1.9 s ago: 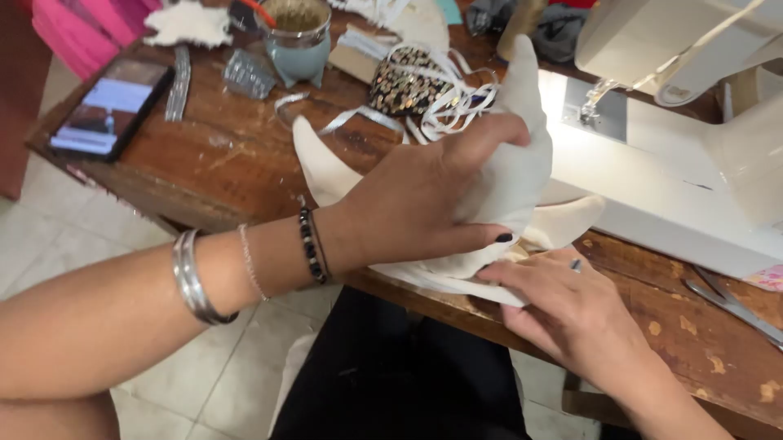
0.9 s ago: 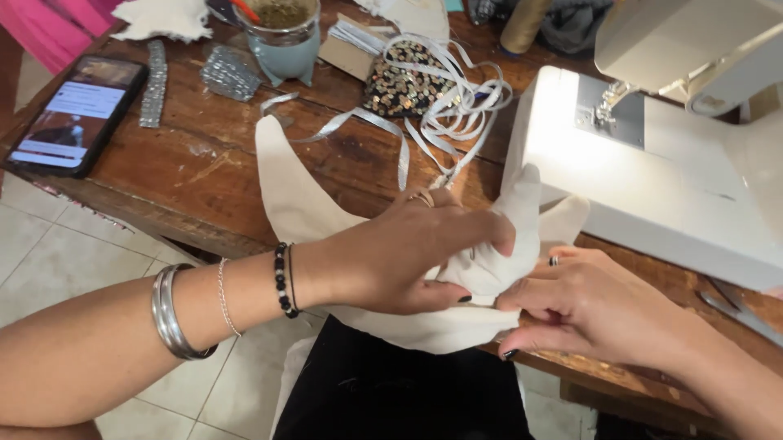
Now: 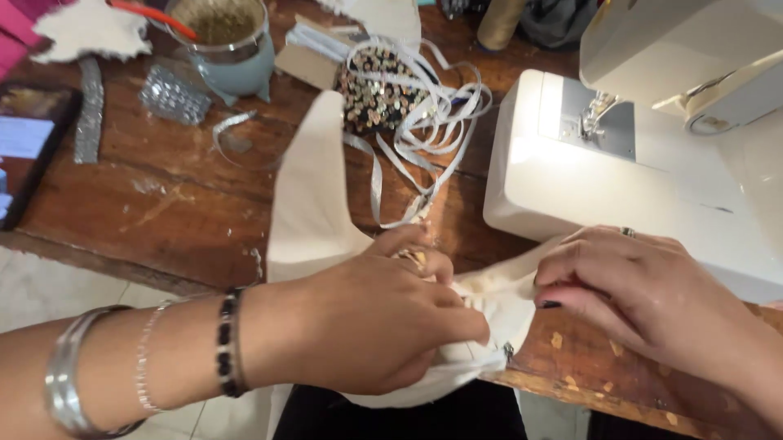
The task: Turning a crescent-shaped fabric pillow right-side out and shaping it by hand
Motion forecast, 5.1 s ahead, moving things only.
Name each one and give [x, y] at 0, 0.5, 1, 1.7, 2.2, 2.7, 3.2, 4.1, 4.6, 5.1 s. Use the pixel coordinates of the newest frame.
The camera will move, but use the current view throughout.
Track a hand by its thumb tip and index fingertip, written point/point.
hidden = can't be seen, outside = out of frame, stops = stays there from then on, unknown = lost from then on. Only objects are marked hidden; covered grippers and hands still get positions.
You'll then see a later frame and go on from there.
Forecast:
cream crescent-shaped zippered fabric pillow: [404, 293] [369, 287] [357, 294] [348, 296] [381, 315] [428, 295] [428, 334] [460, 391] [448, 402] outside
left hand: [422, 348]/[443, 347] [491, 308]/[540, 257] [408, 327]/[409, 346] [394, 435]/[409, 342] [404, 428]/[428, 310] [451, 403]/[468, 301] [431, 415]/[474, 317] [418, 403]/[398, 393] [359, 421]/[431, 356] outside
right hand: [546, 303]/[538, 286] [494, 306]/[500, 318] [506, 298]/[496, 301] [504, 295]/[498, 297] [493, 285]/[491, 289] [529, 248]/[529, 243] [503, 377]/[501, 350] [516, 419]/[523, 366] [561, 435]/[566, 424] outside

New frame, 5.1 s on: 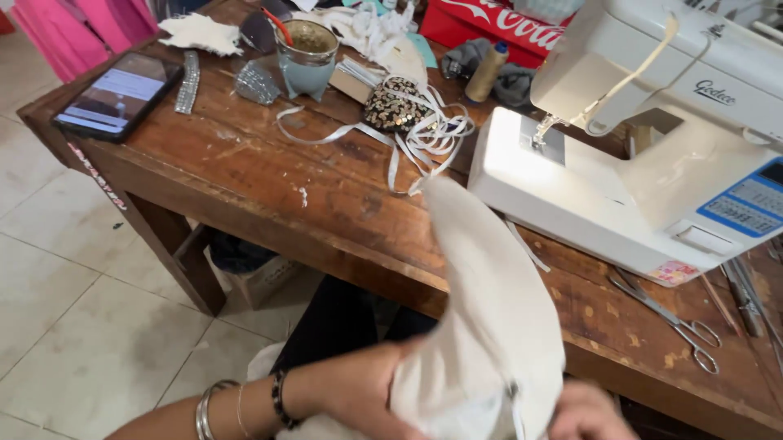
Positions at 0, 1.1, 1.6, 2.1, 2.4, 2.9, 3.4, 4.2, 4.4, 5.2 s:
cream crescent-shaped zippered fabric pillow: [489, 342] [405, 207] [390, 200] [401, 196] [408, 192] [457, 227] [417, 212] [402, 225] [413, 222] [414, 201]
left hand: outside/[459, 348] [397, 249]/[410, 207] [302, 209]/[263, 184] [298, 209]/[275, 162] [415, 229]/[428, 189] [432, 242]/[432, 217] [386, 241]/[371, 204] [380, 298]/[341, 298] [384, 298]/[352, 311] [430, 255]/[411, 159]
right hand: [556, 437]/outside [428, 357]/[454, 299] [548, 306]/[551, 320] [499, 328]/[489, 307] [495, 337]/[477, 314] [518, 343]/[500, 288] [494, 244]/[468, 193] [379, 274]/[391, 270] [387, 283]/[398, 275] [454, 238]/[489, 164]

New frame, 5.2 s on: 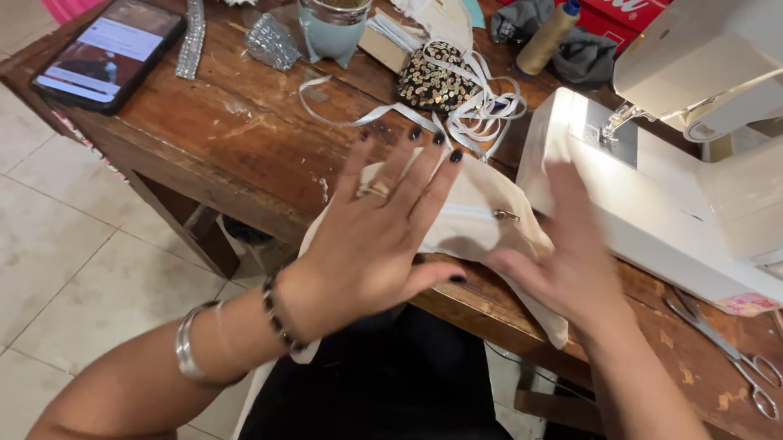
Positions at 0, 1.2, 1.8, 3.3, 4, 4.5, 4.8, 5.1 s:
cream crescent-shaped zippered fabric pillow: [453, 214] [414, 208] [393, 227] [405, 201] [404, 199] [420, 192] [424, 205] [419, 192]
left hand: [465, 278]/[455, 163] [311, 331]/[322, 331] [320, 334]/[299, 356] [273, 280]/[273, 292] [252, 266]/[249, 288] [260, 273]/[215, 242] [288, 235]/[292, 212] [271, 219]/[291, 181]
right hand: [494, 256]/[545, 167] [355, 172]/[323, 120] [360, 211]/[332, 167] [297, 236]/[244, 151] [452, 322]/[412, 220] [558, 416]/[519, 285] [515, 343]/[512, 333] [465, 359]/[441, 357]

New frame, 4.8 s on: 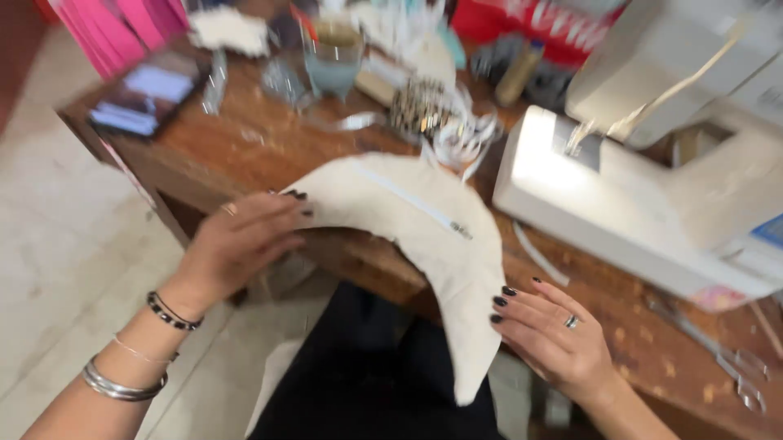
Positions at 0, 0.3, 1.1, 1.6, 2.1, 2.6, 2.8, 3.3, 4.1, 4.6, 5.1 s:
cream crescent-shaped zippered fabric pillow: [416, 214] [413, 205] [448, 221] [422, 218] [397, 192] [433, 201] [419, 209] [386, 176] [377, 178] [457, 213] [461, 213]
left hand: [298, 242]/[302, 220] [284, 232]/[301, 198] [338, 300]/[344, 301] [372, 226]/[389, 202] [390, 299]/[402, 270] [460, 302]/[468, 287] [462, 296]/[464, 288] [374, 266]/[382, 261] [351, 296]/[362, 273] [483, 204]/[465, 187] [481, 200]/[453, 196]
right hand: [503, 335]/[498, 325] [457, 350]/[435, 347] [436, 50]/[421, 45] [489, 184]/[493, 89] [426, 95]/[412, 41] [397, 81]/[431, 33] [364, 145]/[350, 101] [363, 198]/[350, 154] [413, 246]/[407, 202] [498, 321]/[487, 315] [503, 274]/[499, 255]

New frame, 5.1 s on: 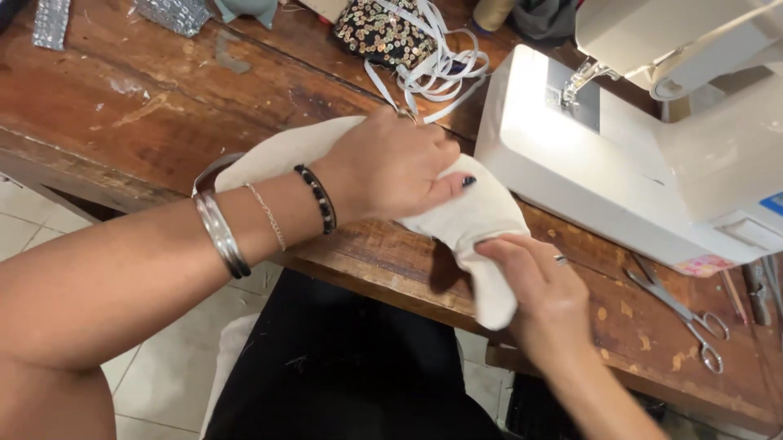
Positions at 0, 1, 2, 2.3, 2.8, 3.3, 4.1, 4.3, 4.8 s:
cream crescent-shaped zippered fabric pillow: [440, 196] [435, 191] [396, 191] [382, 198] [389, 203] [347, 234] [371, 186] [372, 187] [406, 183]
left hand: [465, 176]/[429, 166] [394, 199]/[426, 162] [341, 211]/[347, 190] [311, 230]/[302, 184] [351, 228]/[328, 224] [129, 135]/[142, 142] [260, 242]/[236, 206] [223, 233]/[217, 232] [265, 193]/[268, 143]
right hand: [490, 267]/[487, 248] [437, 244]/[466, 195] [402, 229]/[428, 169] [409, 239]/[442, 155] [400, 216]/[399, 143] unknown

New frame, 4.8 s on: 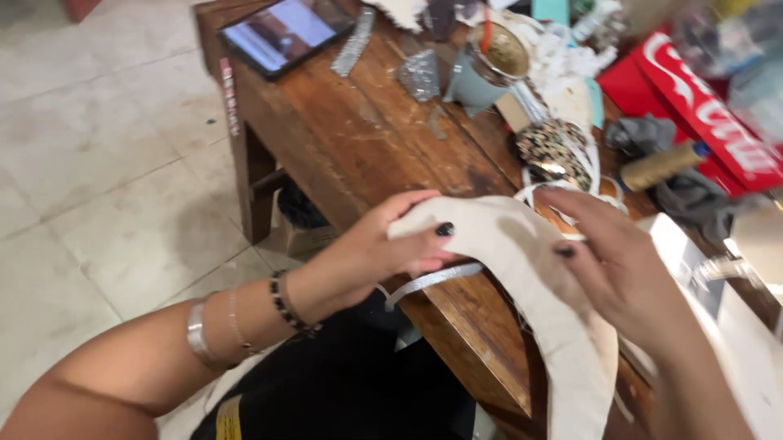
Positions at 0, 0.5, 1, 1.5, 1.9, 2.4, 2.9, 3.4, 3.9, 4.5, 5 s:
cream crescent-shaped zippered fabric pillow: [551, 281] [610, 300] [662, 359] [640, 362] [598, 332] [552, 336] [557, 326] [554, 289] [548, 280] [553, 271] [555, 347]
left hand: [445, 237]/[441, 198] [530, 288]/[541, 235] [616, 396]/[659, 270] [600, 409]/[631, 334] [594, 364]/[596, 291] [532, 354]/[581, 293] [524, 332]/[608, 335] outside/[416, 419] [460, 416]/[450, 433] outside [543, 412]/[557, 270]
right hand: [554, 255]/[543, 203] [615, 412]/[691, 349] [638, 434]/[743, 379] [602, 416]/[699, 364] [666, 380]/[665, 391] outside/[593, 435] outside [518, 426]/[516, 402] [496, 408]/[492, 385] [533, 381]/[543, 369] outside

